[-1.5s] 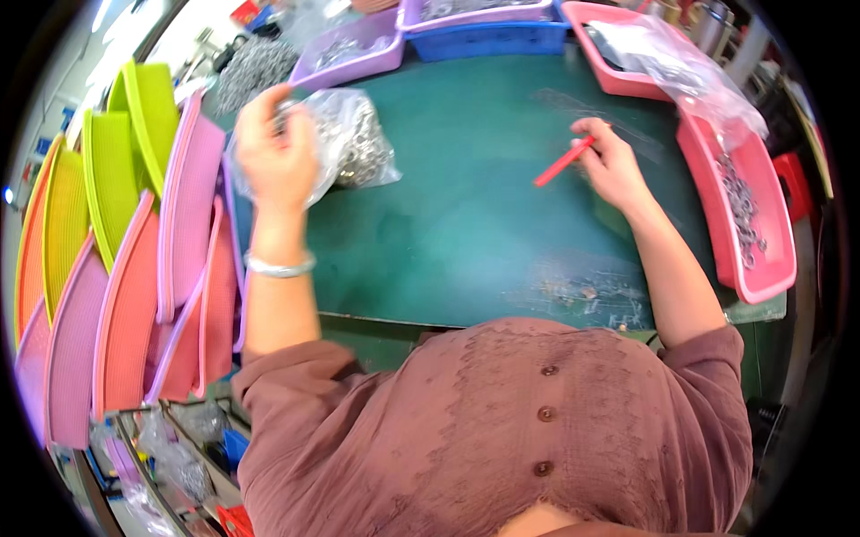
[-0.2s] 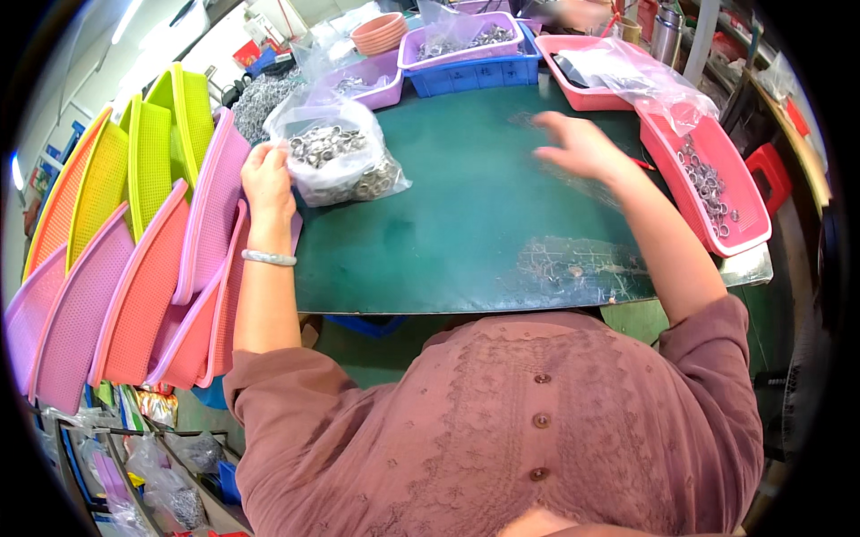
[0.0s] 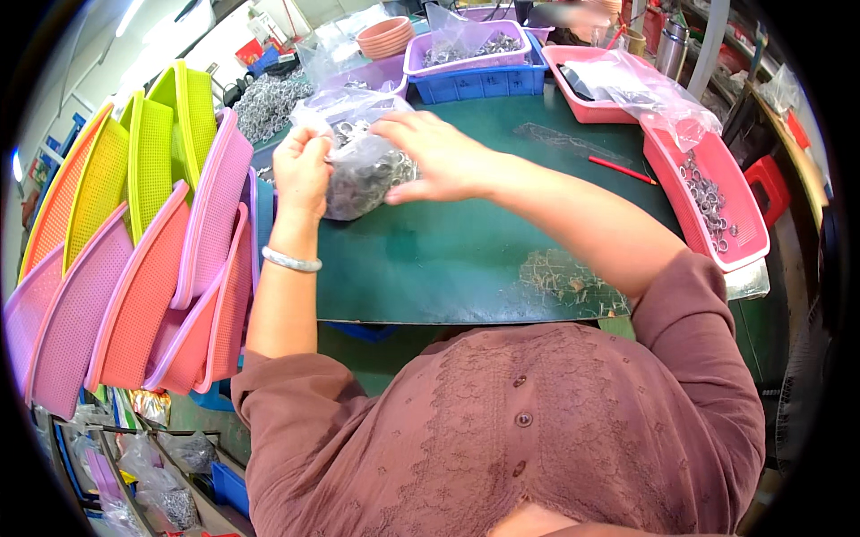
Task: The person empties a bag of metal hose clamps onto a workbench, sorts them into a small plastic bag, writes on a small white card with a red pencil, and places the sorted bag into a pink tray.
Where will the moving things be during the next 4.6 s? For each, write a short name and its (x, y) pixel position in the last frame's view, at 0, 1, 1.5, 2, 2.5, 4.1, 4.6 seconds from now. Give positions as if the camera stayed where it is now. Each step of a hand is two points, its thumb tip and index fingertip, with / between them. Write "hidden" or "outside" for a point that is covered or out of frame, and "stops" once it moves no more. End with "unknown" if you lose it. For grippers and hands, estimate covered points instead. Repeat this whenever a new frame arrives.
large clear plastic bag: (356, 158) (385, 166) (409, 163) (432, 153) (462, 139) (495, 100) (497, 121)
heap of metal hose clamps: (360, 172) (386, 179) (406, 177) (431, 160) (463, 157) (515, 142) (524, 166)
left hand: (327, 137)/(328, 133) (309, 200)/(328, 212) (317, 201)/(328, 204) (328, 104)/(342, 101) (384, 31)/(398, 30) (391, 73)/(436, 62) (464, 77)/(476, 79)
right hand: (395, 194)/(375, 126) (454, 138)/(454, 148) (509, 168)/(510, 165) (445, 133)/(440, 103) (500, 133)/(499, 124) outside (531, 41)/(511, 35)

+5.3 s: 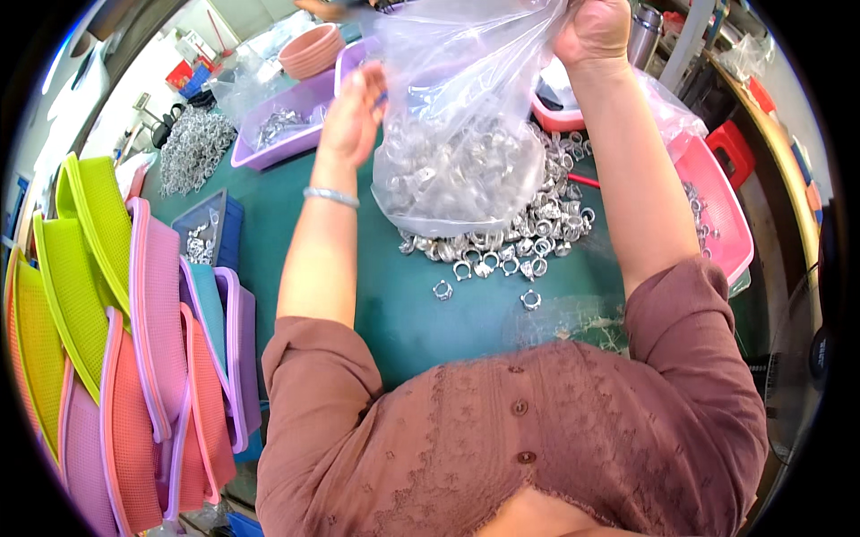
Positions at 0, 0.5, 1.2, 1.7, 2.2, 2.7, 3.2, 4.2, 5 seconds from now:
large clear plastic bag: (460, 128) (438, 111) (434, 100) (409, 109) (241, 139) (218, 204) (255, 176) (267, 169) (267, 169)
bunch of clear plastic bags: (665, 110) (665, 110) (665, 110) (665, 110) (665, 110) (665, 110) (665, 110) (665, 110) (611, 20)
heap of metal hose clamps: (486, 201) (446, 224) stops
left hand: (357, 82)/(377, 74) (351, 134)/(394, 126) (352, 102)/(403, 90) (263, 120)/(334, 95) (151, 128)/(143, 119) (160, 161)/(143, 152) (242, 195)/(242, 169) (462, 114)/(472, 62) (563, 17)/(552, 7)
right hand: outside outside outside outside (357, 61)/(350, 57) (252, 215)/(202, 189) (284, 166)/(275, 164) (655, 160)/(653, 112) (648, 56)/(645, 27)

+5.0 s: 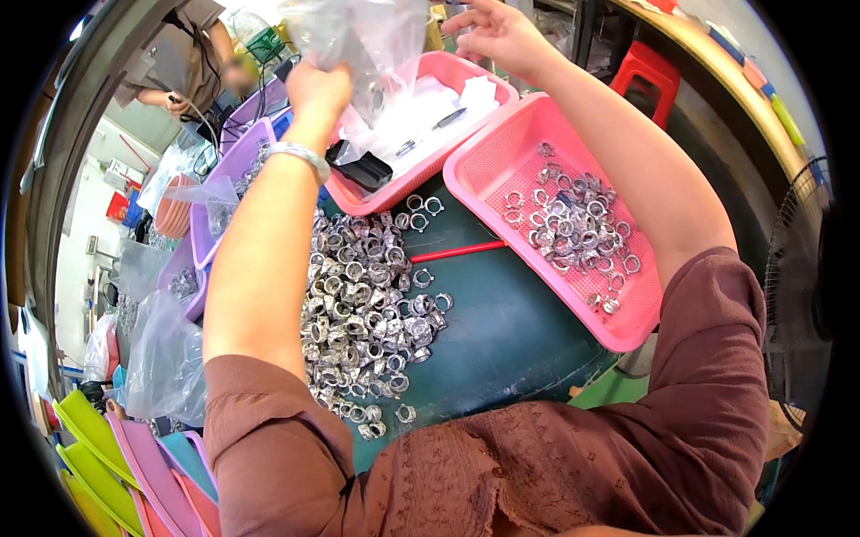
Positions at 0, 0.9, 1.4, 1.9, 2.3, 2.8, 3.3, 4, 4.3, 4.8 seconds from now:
small clear plastic bag: hidden hidden (453, 21) (458, 77) (464, 198) (447, 342) (536, 377) (562, 302) (525, 287) (563, 441)
bunch of clear plastic bags: (363, 47) (357, 80) (407, 49) (406, 93) (418, 110) (454, 165) stops
left hand: (344, 62)/(333, 54) (338, 64)/(330, 63) (386, 87)/(379, 72) (432, 106)/(423, 86) (442, 91)/outside (457, 255)/(490, 176) (515, 332)/(570, 320) (446, 209)/(462, 207) (385, 233)/(393, 216) (576, 401)/(636, 398)
right hand: (462, 44)/(443, 7) (410, 60)/(413, 54) outside unknown

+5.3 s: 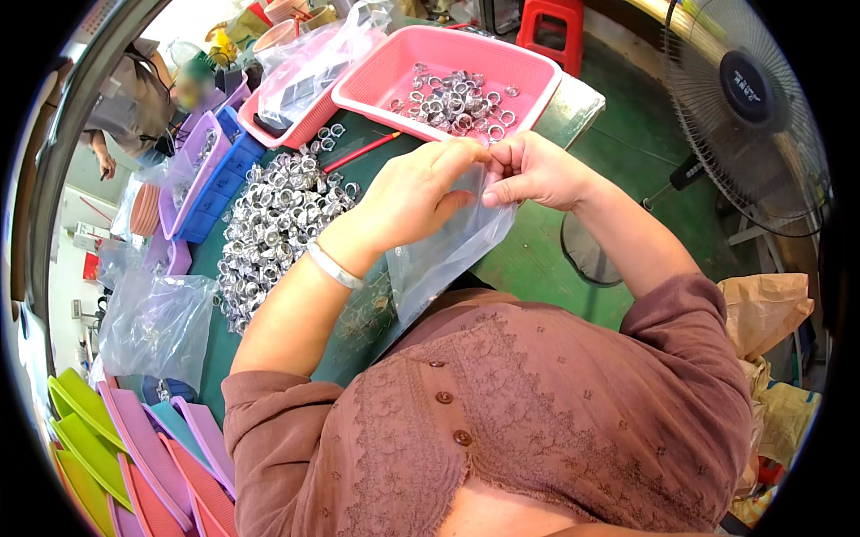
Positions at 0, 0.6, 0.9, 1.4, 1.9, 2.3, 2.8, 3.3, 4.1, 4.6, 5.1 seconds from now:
small clear plastic bag: (450, 242) (454, 244) (448, 244) (429, 210) (375, 79) (427, 56) (432, 68) (418, 69) (381, 58) (374, 61) (388, 75)
left hand: (465, 197)/(485, 164) (433, 206)/(440, 199) (422, 214)/(436, 204) (412, 172)/(418, 160) (337, 39)/(347, 28) (409, 24)/(418, 17) (416, 49)/(428, 46) (409, 49)/(419, 46) (350, 30)/(356, 31) (343, 28)/(348, 28) (379, 36)/(386, 34)
right hand: (486, 202)/(493, 193) (478, 171)/(504, 179) (529, 109)/(534, 131) (534, 70)/(550, 47) (468, 133)/(436, 94) (480, 128)/(451, 107) (489, 57)/(476, 44) (388, 9)/(402, 13) (408, 106)/(399, 96) (474, 137)/(397, 116) (495, 134)/(439, 127)

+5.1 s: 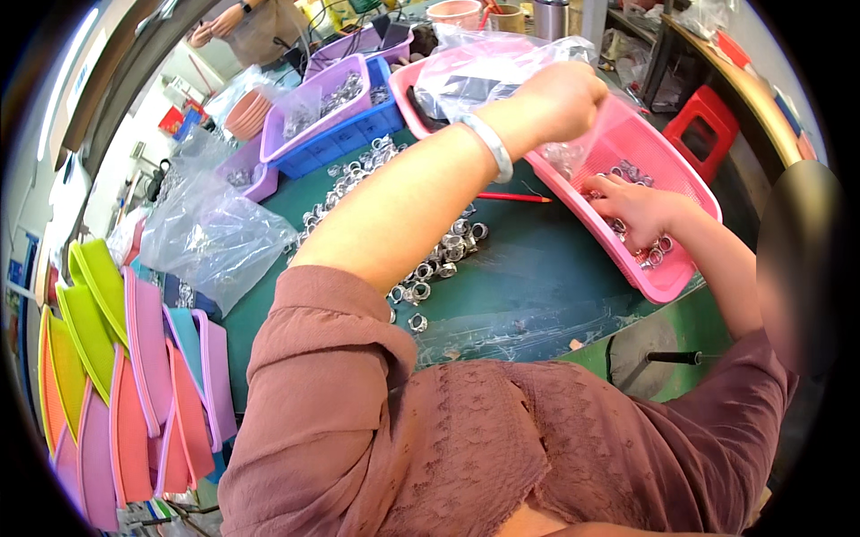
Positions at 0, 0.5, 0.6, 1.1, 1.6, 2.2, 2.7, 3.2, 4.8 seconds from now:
left hand: (589, 101)/(594, 101) (580, 126)/(587, 119) (577, 125)/(583, 119) (567, 127)/(575, 123) (562, 129)/(572, 128) (565, 137)/(580, 143) (553, 134)/(568, 142) stops
right hand: (629, 252)/(586, 214) (628, 249)/(595, 219) (629, 250)/(598, 221) (626, 246)/(600, 221) (626, 235)/(600, 221) (648, 135)/(631, 91) (579, 110)/(571, 77) (628, 110)/(614, 98) (650, 246)/(630, 224)

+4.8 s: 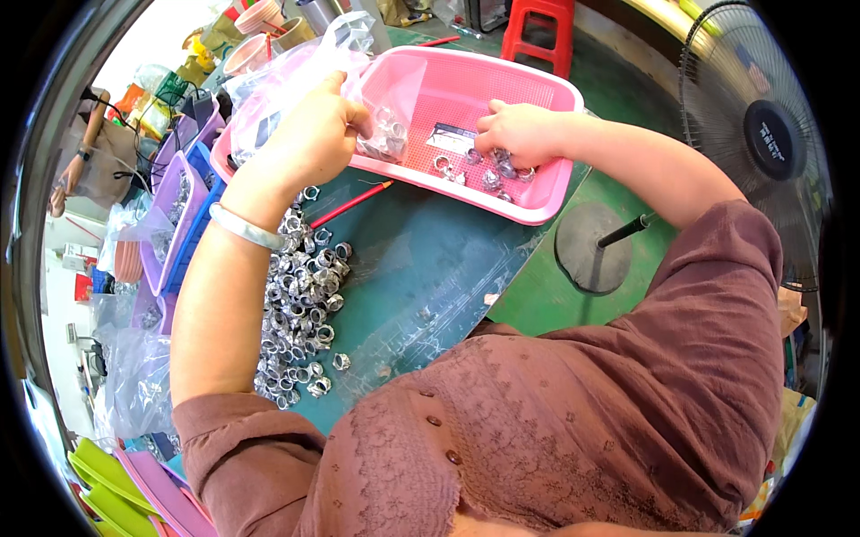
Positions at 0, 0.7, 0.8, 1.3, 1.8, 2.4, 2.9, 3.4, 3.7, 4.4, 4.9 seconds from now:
small clear plastic bag: (387, 118) (391, 116) (387, 117) (383, 115) (389, 101) (419, 129) (419, 136) stops
left hand: (346, 132)/(365, 129) (361, 120)/(377, 119) (353, 122)/(371, 120) (355, 124)/(367, 119) (365, 48)/(364, 52) (383, 150)/(402, 133) (372, 139)/(393, 128) (365, 141)/(382, 132) stops
right hand: (518, 159)/(486, 152) (355, 69)/(348, 55) (359, 76)/(351, 65) (467, 147)/(438, 117) (521, 201)/(474, 192) (515, 176)/(484, 170) (378, 84)/(347, 64) (400, 79)/(371, 78) (382, 72)/(358, 80) (544, 186)/(510, 134) (535, 164)/(501, 144)

